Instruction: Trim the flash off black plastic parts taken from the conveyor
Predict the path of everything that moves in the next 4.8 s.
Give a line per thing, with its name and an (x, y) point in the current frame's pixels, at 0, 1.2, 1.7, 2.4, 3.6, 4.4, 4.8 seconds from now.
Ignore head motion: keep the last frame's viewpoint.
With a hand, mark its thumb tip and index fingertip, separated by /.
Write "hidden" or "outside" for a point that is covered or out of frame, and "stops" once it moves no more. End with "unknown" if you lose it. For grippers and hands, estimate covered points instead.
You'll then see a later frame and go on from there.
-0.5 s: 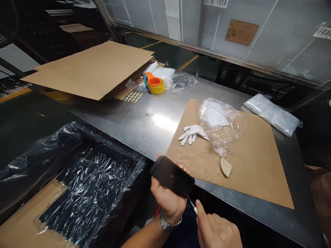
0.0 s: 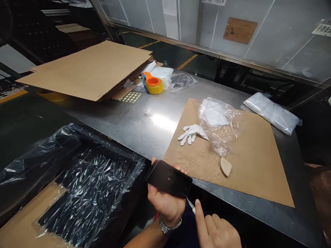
black rectangular plastic part: (169, 179) (184, 178) (185, 178) (187, 182) (183, 179) (185, 181) (186, 180)
cream-handled trimming knife: (194, 209) (199, 228) (213, 208) (210, 198) (211, 207) (211, 207) (213, 206)
left hand: (149, 180)/(153, 158) (172, 167)/(187, 170) (173, 164)/(188, 167) (173, 172)/(184, 161) (172, 164)/(182, 154) (173, 167)/(181, 155) (176, 164)/(186, 157)
right hand: (207, 216)/(197, 202) (193, 206)/(187, 204) (201, 200)/(203, 213) (193, 204)/(197, 194) (213, 212)/(209, 196) (213, 212)/(209, 198) (217, 209)/(212, 203)

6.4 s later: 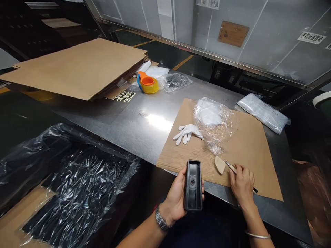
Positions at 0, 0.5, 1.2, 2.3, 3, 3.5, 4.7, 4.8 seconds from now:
black rectangular plastic part: (193, 185) (202, 193) (202, 205) (198, 195) (200, 186) (214, 193) (216, 194) (216, 194)
left hand: (190, 167)/(203, 179) (201, 175)/(213, 186) (200, 179)/(213, 202) (197, 174)/(209, 190) (201, 177)/(199, 163) (209, 197)/(205, 178) (215, 214)/(211, 186) (214, 214)/(210, 186)
right hand: (232, 169)/(233, 166) (191, 216)/(189, 202) (215, 175)/(208, 169) (212, 213)/(211, 179) (206, 188)/(206, 171) (217, 174)/(212, 167) (225, 179)/(218, 173) (225, 179)/(218, 173)

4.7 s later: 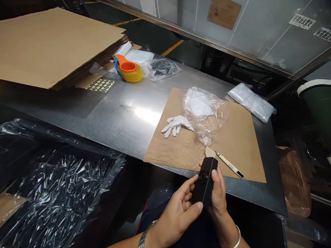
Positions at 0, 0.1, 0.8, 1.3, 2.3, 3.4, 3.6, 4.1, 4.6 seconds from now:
left hand: (203, 203)/(200, 177) (202, 204)/(199, 177) (201, 205)/(200, 179) (201, 202)/(200, 178) (201, 197)/(203, 177) (200, 191)/(203, 176) (199, 190)/(203, 178) (200, 193)/(202, 177) (197, 191)/(202, 188)
right hand: (214, 169)/(208, 163) (213, 169)/(207, 163) (213, 171)/(209, 162) (213, 172)/(210, 162) (210, 173)/(211, 162) (208, 173)/(212, 163) (209, 171)/(210, 163) (208, 170)/(209, 162) (205, 172)/(208, 160)

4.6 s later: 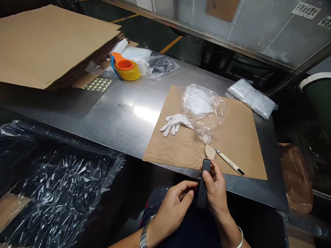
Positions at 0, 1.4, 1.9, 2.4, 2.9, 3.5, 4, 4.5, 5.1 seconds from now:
black rectangular plastic part: (203, 184) (200, 187) (200, 185) (201, 180) (188, 151) (189, 145) (190, 149) stops
small clear plastic bag: hidden hidden hidden hidden hidden hidden hidden (212, 114) (196, 123)
left hand: (197, 190)/(201, 186) (197, 194)/(194, 205) (197, 189)/(197, 184) (192, 207)/(197, 177) (187, 149)/(184, 139) (184, 143)/(183, 135) (209, 122)/(212, 110) (211, 114)/(215, 113) (192, 121)/(192, 115)
right hand: (205, 170)/(208, 159) (200, 172)/(204, 161) (201, 171)/(205, 159) (203, 166)/(208, 155) (203, 123)/(201, 121) (202, 109)/(202, 106) (205, 108)/(204, 107) (217, 102)/(214, 103) (202, 122)/(204, 125)

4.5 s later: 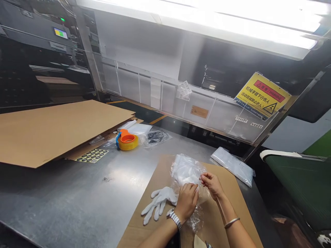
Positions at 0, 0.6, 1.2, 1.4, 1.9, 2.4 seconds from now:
black rectangular plastic part: (175, 242) (175, 242) (173, 247) outside outside outside
small clear plastic bag: (198, 187) (182, 204) (148, 239) (153, 237) (159, 237) outside
left hand: (197, 190)/(200, 187) (179, 201)/(179, 193) (134, 244)/(139, 238) (138, 245)/(140, 247) outside outside
right hand: (201, 175)/(199, 174) (188, 203)/(190, 207) outside outside outside outside

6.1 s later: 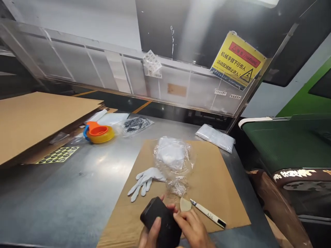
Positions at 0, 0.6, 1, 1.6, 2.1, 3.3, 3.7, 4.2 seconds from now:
beige wedge-shaped polishing pad: (185, 205) (178, 222) outside outside (166, 243) outside outside outside
right hand: (178, 244)/(177, 212) (176, 226)/(175, 214) outside outside outside/(160, 238) outside outside outside

